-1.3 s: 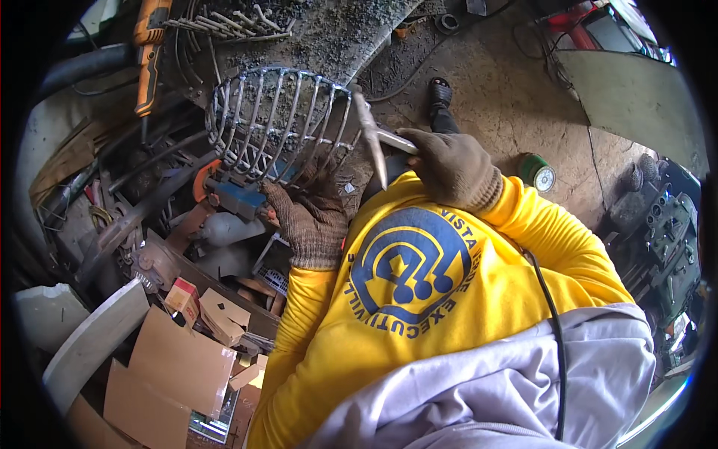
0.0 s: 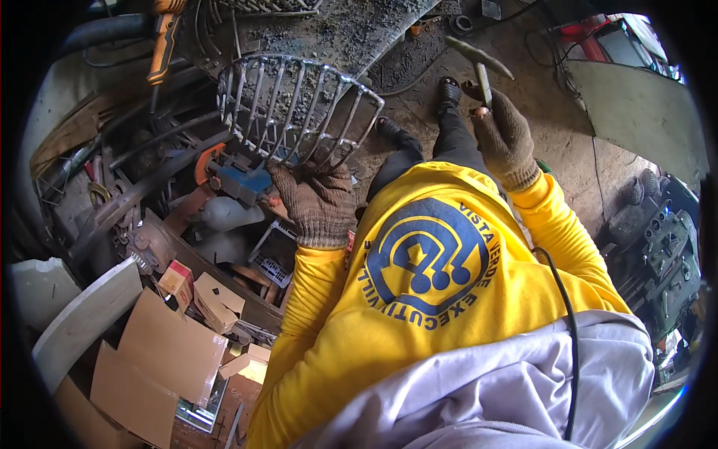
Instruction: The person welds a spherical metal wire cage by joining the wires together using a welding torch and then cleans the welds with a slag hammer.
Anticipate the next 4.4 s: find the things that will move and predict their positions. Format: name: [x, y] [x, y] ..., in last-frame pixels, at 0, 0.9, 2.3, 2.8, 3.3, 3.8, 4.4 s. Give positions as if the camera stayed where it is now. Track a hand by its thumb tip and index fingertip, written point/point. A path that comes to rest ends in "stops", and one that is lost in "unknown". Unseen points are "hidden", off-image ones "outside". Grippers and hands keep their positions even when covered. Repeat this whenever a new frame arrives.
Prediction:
spherical metal wire cage: [297, 112] [268, 125] [297, 122] [299, 120] stops
metal slag hammer: [482, 76] [487, 14] [396, 68] [391, 80] [388, 85] [367, 76] [375, 75]
left hand: [265, 160]/[296, 144] [232, 186]/[248, 143] [272, 169]/[268, 160] [267, 169]/[269, 157] stops
right hand: [475, 111]/[471, 92] [491, 58]/[488, 38] [413, 111]/[399, 76] [405, 120]/[392, 86] [406, 120]/[397, 88] [393, 109]/[383, 75] [393, 108]/[382, 74]

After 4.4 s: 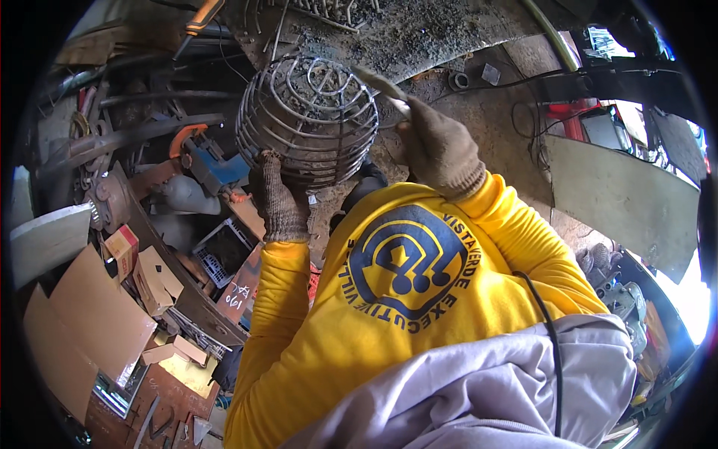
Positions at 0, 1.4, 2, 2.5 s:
spherical metal wire cage: [307, 122] [246, 83] [326, 20] [330, 19]
metal slag hammer: [393, 99] [479, 6] [490, 22] [490, 22]
left hand: [264, 154]/[267, 144] [164, 164]/[170, 121] [268, 9]/[246, 4] outside
right hand: [399, 131]/[399, 100] [496, 29]/[510, 12] [526, 97]/[538, 76] [544, 95]/[557, 73]

